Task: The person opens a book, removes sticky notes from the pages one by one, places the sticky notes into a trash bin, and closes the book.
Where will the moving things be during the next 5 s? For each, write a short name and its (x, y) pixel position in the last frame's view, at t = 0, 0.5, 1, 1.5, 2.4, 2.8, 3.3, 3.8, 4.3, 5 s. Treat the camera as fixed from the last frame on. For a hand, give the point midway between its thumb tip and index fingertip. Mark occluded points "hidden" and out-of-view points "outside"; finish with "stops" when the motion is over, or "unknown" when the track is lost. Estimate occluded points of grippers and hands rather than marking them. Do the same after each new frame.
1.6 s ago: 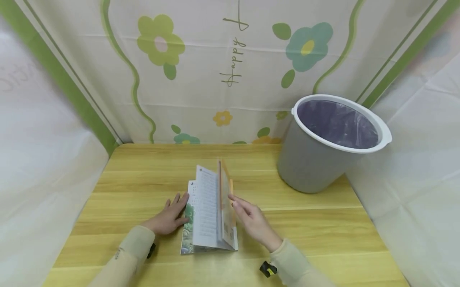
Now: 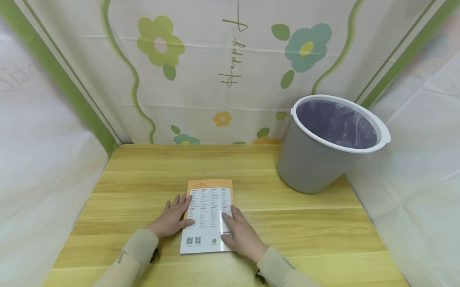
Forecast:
paperback book with illustrated cover: (208, 217) (208, 217) (210, 215) (212, 210) (235, 180) (226, 185) (227, 189) (222, 194) (229, 204) (233, 206)
right hand: (221, 228) (224, 222) (234, 214) (223, 226) (246, 203) (242, 209) (232, 217) (241, 208) (254, 197) (254, 203)

